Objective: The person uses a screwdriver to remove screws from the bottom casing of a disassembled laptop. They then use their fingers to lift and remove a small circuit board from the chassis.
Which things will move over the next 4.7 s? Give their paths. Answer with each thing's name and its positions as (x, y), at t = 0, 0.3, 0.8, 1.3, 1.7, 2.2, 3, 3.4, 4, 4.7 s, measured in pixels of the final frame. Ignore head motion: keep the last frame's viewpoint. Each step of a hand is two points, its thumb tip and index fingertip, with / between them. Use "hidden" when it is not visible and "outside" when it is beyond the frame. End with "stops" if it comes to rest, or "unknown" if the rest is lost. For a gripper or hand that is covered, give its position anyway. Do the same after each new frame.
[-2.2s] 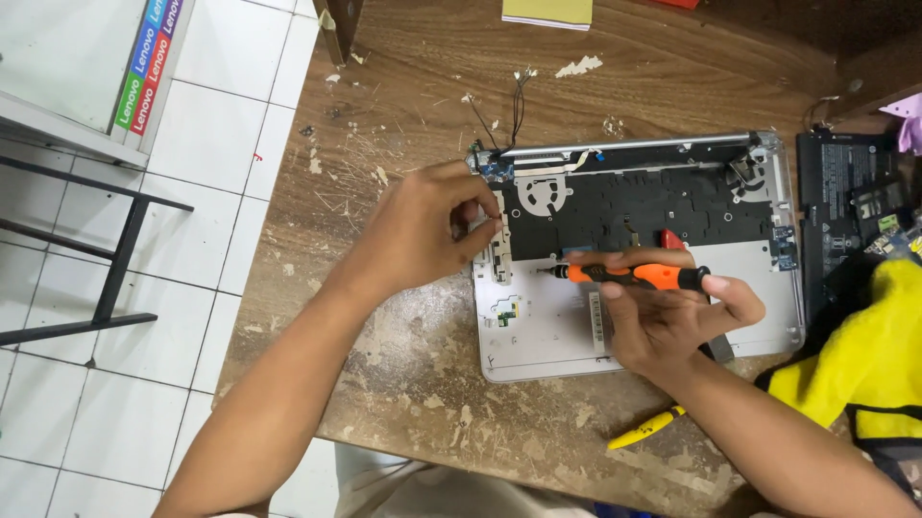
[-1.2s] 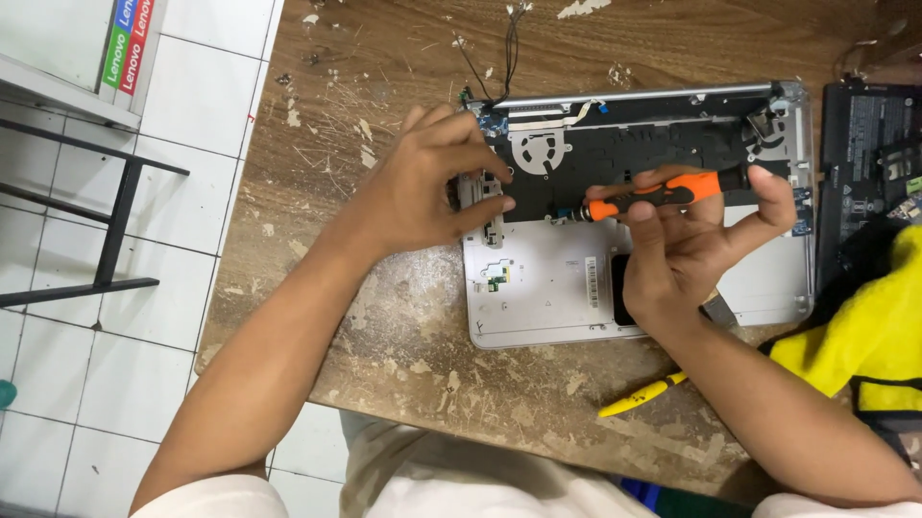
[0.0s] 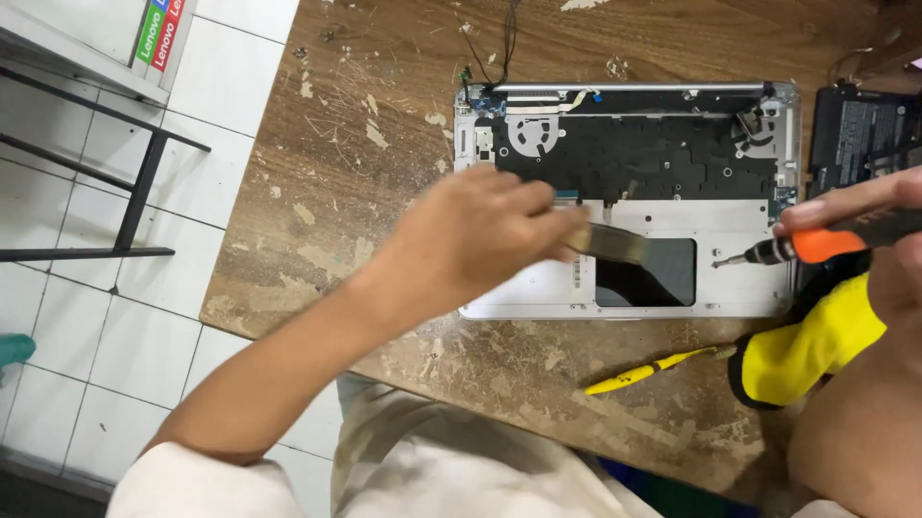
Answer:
orange and black screwdriver: (850, 240) (823, 213) (822, 215) (652, 213) (520, 210) (494, 219) (480, 238) (478, 248) (472, 250) (462, 248)
wooden paintbrush with red handle tip: (583, 237) (480, 206) (447, 170) (414, 193) (390, 189) (385, 195) stops
left hand: (571, 242)/(579, 226) (420, 174)/(425, 207) (394, 163)/(400, 179) (414, 203)/(410, 182) (409, 222)/(394, 201) (479, 263)/(461, 250) (464, 258)/(460, 248) (471, 254)/(456, 245) (468, 255)/(462, 241) (465, 261)/(457, 223)
right hand: (896, 215)/(823, 200) (882, 198)/(860, 163) (874, 201)/(853, 161) (632, 235)/(723, 187) (518, 230)/(557, 180) (501, 238)/(514, 196) (502, 248)/(482, 227) (505, 253)/(474, 241) (494, 256)/(461, 247) (490, 253)/(451, 238)

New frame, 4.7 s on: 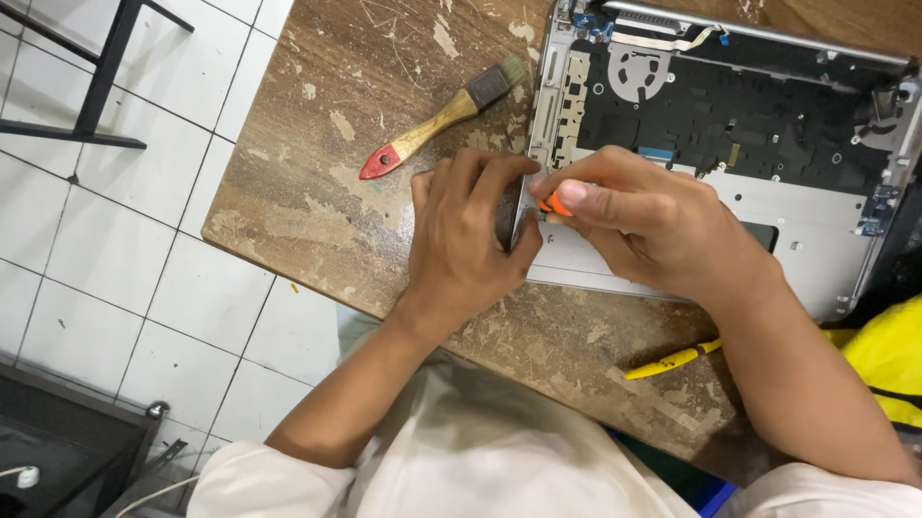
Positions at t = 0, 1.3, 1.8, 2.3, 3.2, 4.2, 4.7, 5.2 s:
orange and black screwdriver: (556, 203) (570, 210) (560, 207) (556, 201) (572, 192) (563, 196) (545, 202) (589, 181)
left hand: (529, 216)/(532, 169) (597, 221)/(604, 151) (608, 244)/(572, 189) (548, 225)/(570, 205) (573, 209)/(581, 198) (569, 217)/(578, 209) (576, 206)/(540, 186) (555, 210)/(579, 203)
right hand: (573, 213)/(567, 191) (590, 238)/(585, 205) (623, 228)/(614, 238) (557, 227)/(602, 196) (595, 207)/(622, 202) (572, 205)/(635, 207) (622, 185)/(607, 209) (653, 202)/(573, 202)

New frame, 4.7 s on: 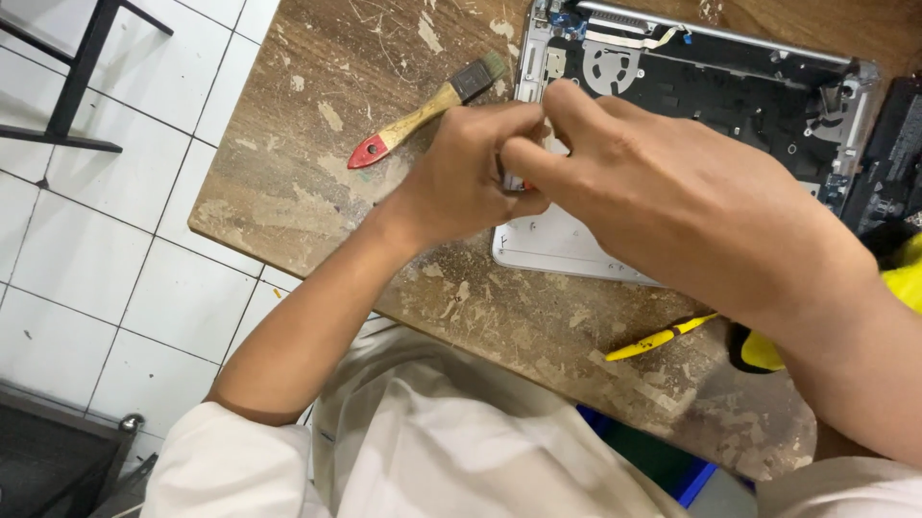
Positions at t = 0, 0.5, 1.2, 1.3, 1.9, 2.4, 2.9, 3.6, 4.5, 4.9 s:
orange and black screwdriver: (529, 184) (569, 164) (539, 187) (540, 188) (554, 189) (566, 173) (556, 176) (551, 178) (663, 157) (660, 155)
left hand: (558, 190)/(524, 169) (538, 193)/(561, 185) (573, 209)/(518, 178) (579, 204)/(522, 174) (554, 210)/(553, 195) (542, 209)/(568, 166) (538, 201)/(575, 131) (574, 211)/(535, 177) (539, 245)/(524, 194) (538, 242)/(529, 189)
right hand: (600, 165)/(587, 189) (628, 182)/(555, 184) (597, 181)/(555, 165) (601, 175)/(556, 161) (566, 203)/(579, 171) (541, 195)/(616, 161) (544, 187)/(584, 158) (548, 193)/(552, 148) (681, 150)/(721, 123) (680, 150)/(717, 117)

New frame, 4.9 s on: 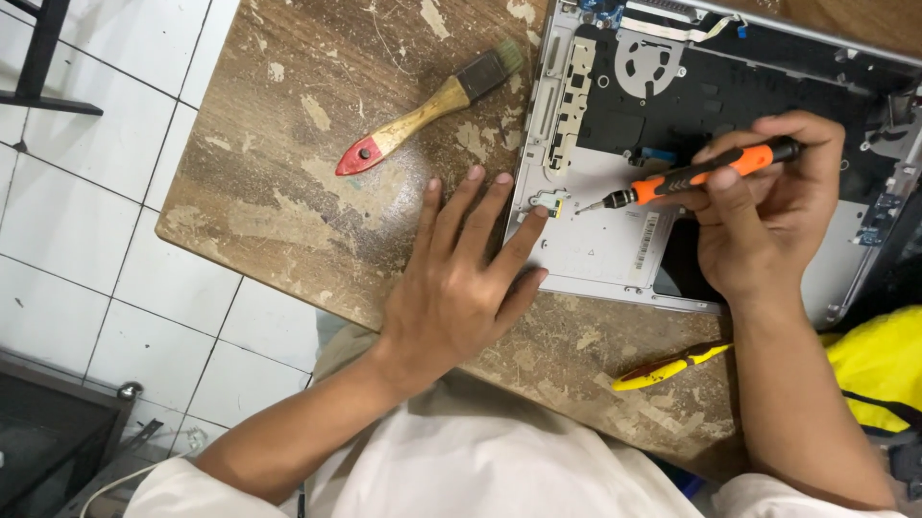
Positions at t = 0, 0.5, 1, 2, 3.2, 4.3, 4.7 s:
orange and black screwdriver: (694, 174) (695, 179) (681, 199) (686, 207) (724, 209) (594, 199) (549, 217)
left hand: (548, 267)/(541, 209) (556, 266)/(545, 225) (586, 263)/(560, 246) (566, 251)/(560, 236) (548, 275)/(530, 225) (573, 292)/(537, 213) (571, 290)/(536, 214)
right hand: (720, 172)/(767, 135) (730, 168)/(754, 130) (709, 189)/(735, 153) (708, 200)/(737, 175) (701, 220)/(792, 179) (601, 210)/(605, 168) (593, 238)/(583, 219)

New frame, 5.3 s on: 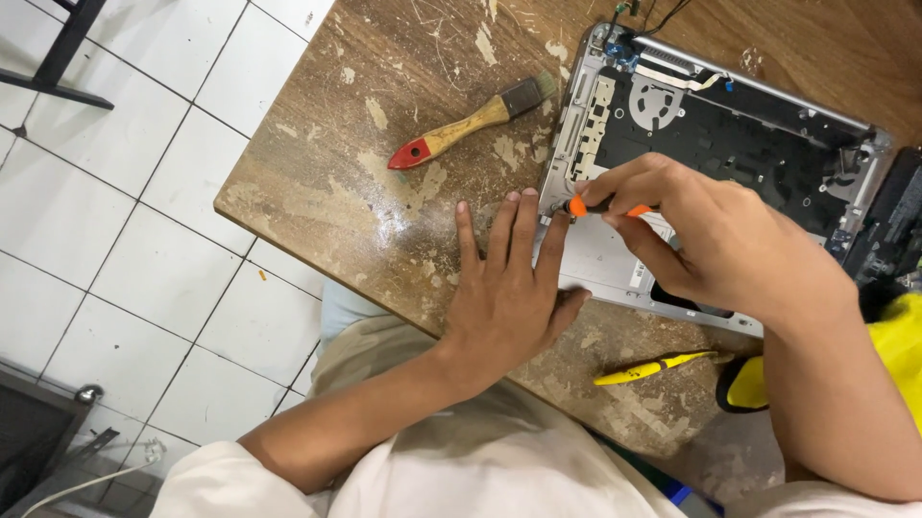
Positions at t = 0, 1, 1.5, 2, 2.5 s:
orange and black screwdriver: (605, 207) (578, 210) (570, 213) (564, 209) (555, 213)
right hand: (620, 222)/(619, 198) (588, 213)/(653, 221) (640, 218)/(648, 250) (629, 208)/(642, 234) (636, 218)/(640, 242)

